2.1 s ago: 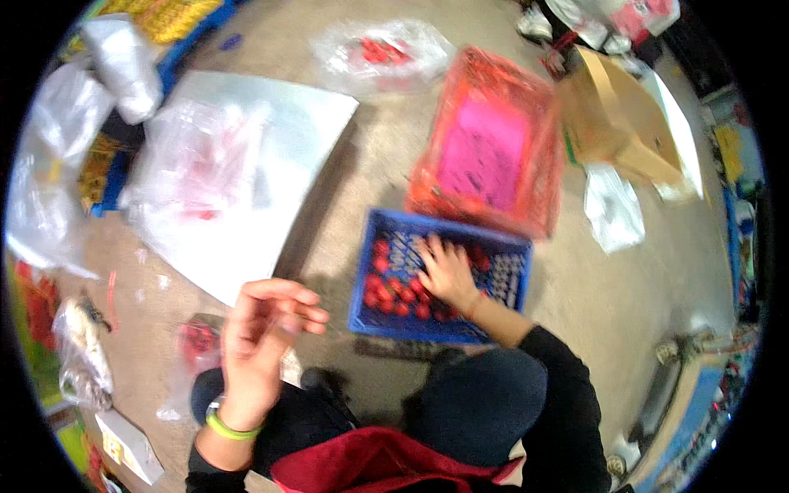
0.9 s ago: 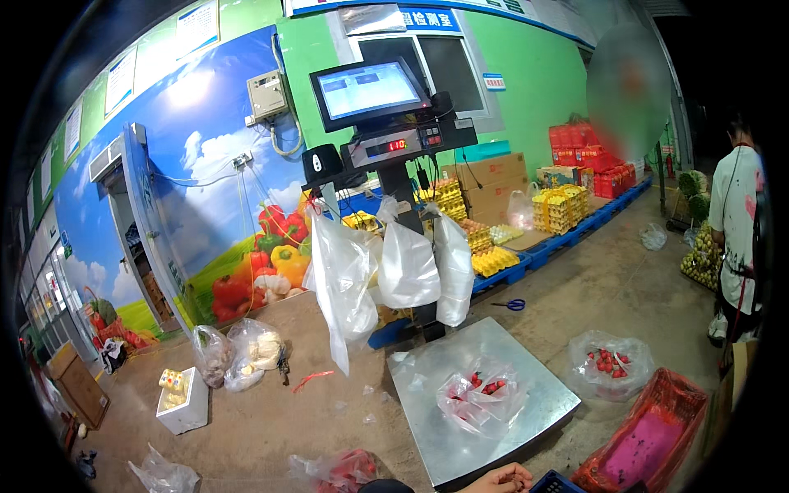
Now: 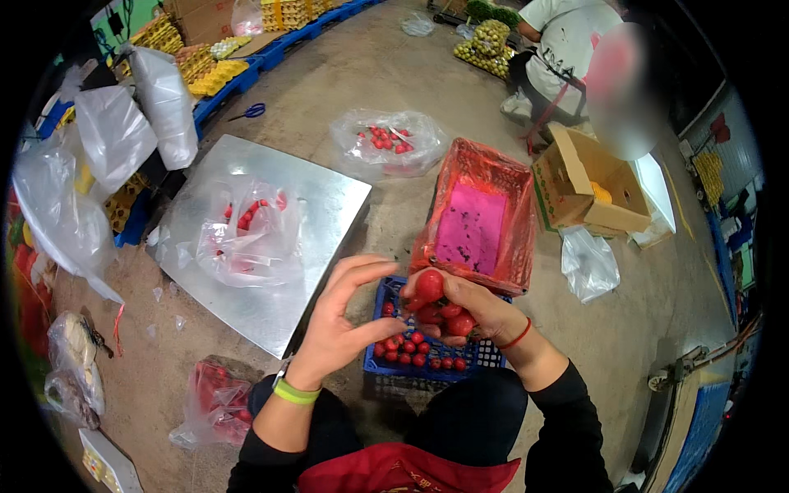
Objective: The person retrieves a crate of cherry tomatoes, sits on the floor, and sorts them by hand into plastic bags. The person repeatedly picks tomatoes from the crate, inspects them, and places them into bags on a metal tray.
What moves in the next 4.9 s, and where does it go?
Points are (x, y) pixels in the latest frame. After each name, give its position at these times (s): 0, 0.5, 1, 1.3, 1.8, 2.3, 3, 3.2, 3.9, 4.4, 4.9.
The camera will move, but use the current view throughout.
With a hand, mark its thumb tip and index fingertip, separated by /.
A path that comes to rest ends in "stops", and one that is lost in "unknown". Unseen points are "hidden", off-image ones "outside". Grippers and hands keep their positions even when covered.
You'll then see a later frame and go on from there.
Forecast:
handful of cherry tomatoes: (439, 308) (368, 311) (377, 295) (353, 290) (376, 295) (366, 303) (371, 303) (373, 303) (369, 302) (357, 298) (337, 290)
left hand: (395, 320)/(389, 270) (338, 328)/(315, 269) (311, 283)/(311, 256) (314, 268)/(338, 255) (323, 272)/(329, 265) (372, 305)/(367, 284) (372, 297)/(370, 282) (377, 302)/(375, 284) (377, 309)/(373, 283) (365, 309)/(357, 272) (309, 299)/(308, 255)
right hand: (448, 280)/(410, 291) (381, 293)/(359, 284) (395, 275)/(370, 282) (348, 310)/(353, 275) (398, 227)/(380, 274) (384, 236)/(364, 287) (387, 237)/(363, 284) (389, 239)/(365, 284) (385, 238)/(360, 284) (376, 237)/(350, 290) (371, 286)/(366, 278)

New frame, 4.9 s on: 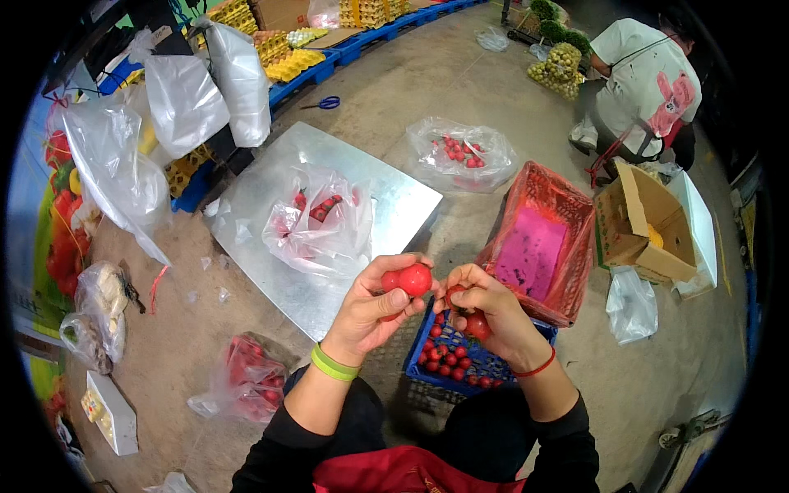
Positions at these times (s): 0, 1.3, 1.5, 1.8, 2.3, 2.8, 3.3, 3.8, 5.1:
handful of cherry tomatoes: (425, 292) (414, 273) (409, 270) (414, 269) (424, 275) (303, 300) (315, 215) hidden hidden
left hand: (401, 296)/(406, 255) (389, 249)/(420, 239) (386, 254)/(403, 236) (388, 255)/(407, 231) (391, 254)/(421, 242) (277, 284)/(306, 265) (306, 193)/(319, 192) (308, 238)/(318, 232) (420, 308)/(421, 301)
right hand: (456, 293)/(450, 285) (510, 247)/(493, 247) (497, 249)/(476, 238) (509, 251)/(481, 238) (449, 290)/(467, 244) (317, 260)/(310, 208) (361, 167)/(351, 177) (437, 251)/(435, 229) (504, 347)/(493, 337)

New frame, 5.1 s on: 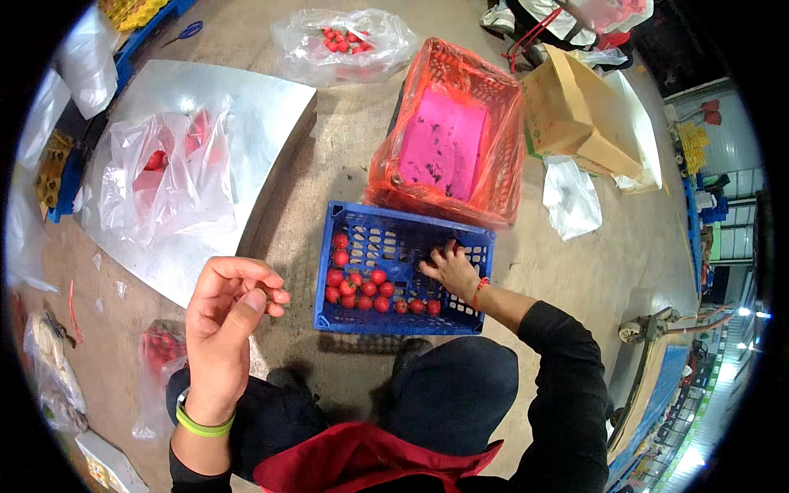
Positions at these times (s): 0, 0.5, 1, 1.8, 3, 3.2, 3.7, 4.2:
left hand: (258, 290)/(258, 273) (269, 291)/(271, 274) (275, 290)/(281, 274) (283, 330)/(221, 246) (84, 301)/(106, 219) (133, 320)/(128, 242) (72, 320)/(123, 239) (104, 325)/(91, 244)
right hand: (439, 271)/(421, 261) (442, 278)/(424, 275) (447, 296)/(429, 283) (222, 225)/(236, 214) (173, 349)/(170, 237) (179, 347)/(156, 245) (158, 335)/(114, 212) (167, 172)/(154, 176)

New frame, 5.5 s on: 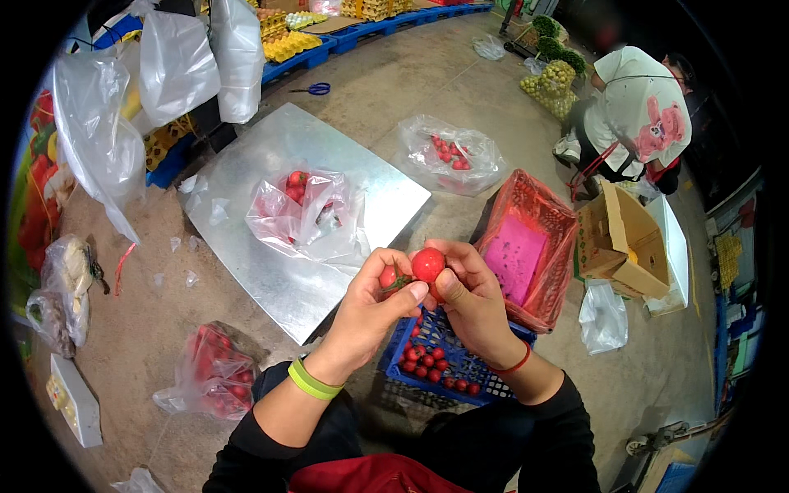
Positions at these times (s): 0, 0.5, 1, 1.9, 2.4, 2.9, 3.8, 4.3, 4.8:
handful of cherry tomatoes: (415, 274) (412, 276) (394, 272) (415, 277) (423, 279) (445, 290) (460, 311) (456, 295) (423, 308)
left hand: (421, 284)/(413, 269) (378, 256)/(397, 262) (347, 239)/(384, 231) (378, 252)/(410, 235) (389, 255)/(418, 241) (436, 270)/(446, 262) (456, 290)/(459, 274) (459, 302)/(450, 242) (416, 279)/(435, 246)
right hand: (443, 274)/(430, 244) (429, 280)/(426, 244) (461, 266)/(469, 233) (501, 251)/(479, 231) (500, 262)/(489, 239) (481, 261)/(469, 253) (564, 344)/(570, 337) (584, 343)/(590, 327) (442, 322)/(447, 288)

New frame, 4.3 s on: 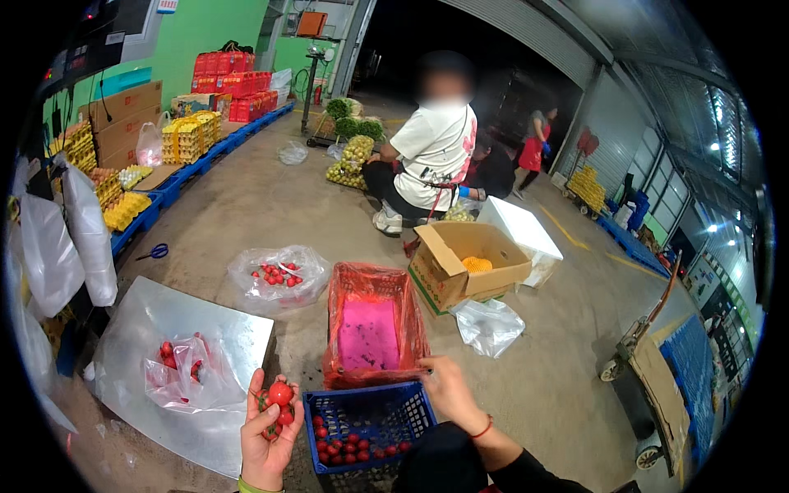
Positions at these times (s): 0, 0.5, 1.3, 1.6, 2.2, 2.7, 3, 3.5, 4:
clear plastic bag of tomatoes: (189, 372) (189, 372) (183, 370) (173, 378) (190, 372) stops
handful of cherry tomatoes: (279, 405) (263, 422) (172, 375) (175, 363) hidden hidden hidden hidden hidden
left hand: (278, 410)/(259, 373) (247, 407)/(251, 380) (154, 368)/(158, 363) (169, 351)/(178, 344) (298, 469)/(293, 457) outside/(374, 483) outside/(375, 489) outside/(373, 484) (362, 490)/(365, 480)
right hand: (428, 378)/(425, 365) (277, 426)/(259, 406) (192, 353)/(194, 355) (183, 352)/(184, 353) (236, 399)/(230, 384) (325, 411)/(320, 396) (335, 422)/(333, 416) (335, 431)/(333, 424) (354, 406)/(353, 403)

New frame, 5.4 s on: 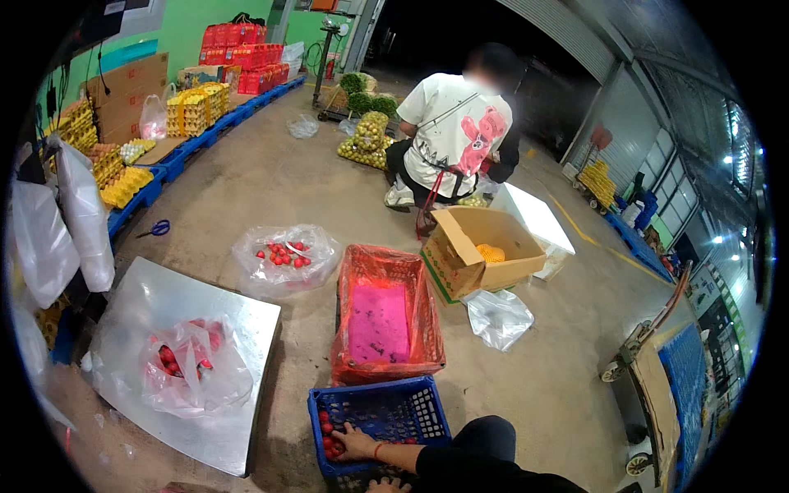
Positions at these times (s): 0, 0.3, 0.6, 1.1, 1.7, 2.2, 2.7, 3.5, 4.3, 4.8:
handful of cherry tomatoes: hidden hidden hidden (359, 425) (348, 406) (336, 404) (332, 397) (325, 391) (310, 391) (306, 389)
left hand: (400, 491)/(406, 480) outside/(398, 486) outside/(396, 487) (345, 436)/(341, 419) (303, 412)/(285, 377) (300, 419)/(280, 391) (305, 412)/(288, 387) (292, 392)/(296, 379) (308, 401)/(297, 379) (306, 398)/(293, 376)
right hand: (335, 458)/(331, 432) (339, 462)/(326, 438) (342, 460)/(331, 441) (352, 420)/(343, 417) (352, 380)/(337, 386) (349, 383)/(331, 379) (347, 378)/(326, 369) (318, 403)/(317, 376) (311, 398)/(310, 376) (315, 395)/(308, 374)

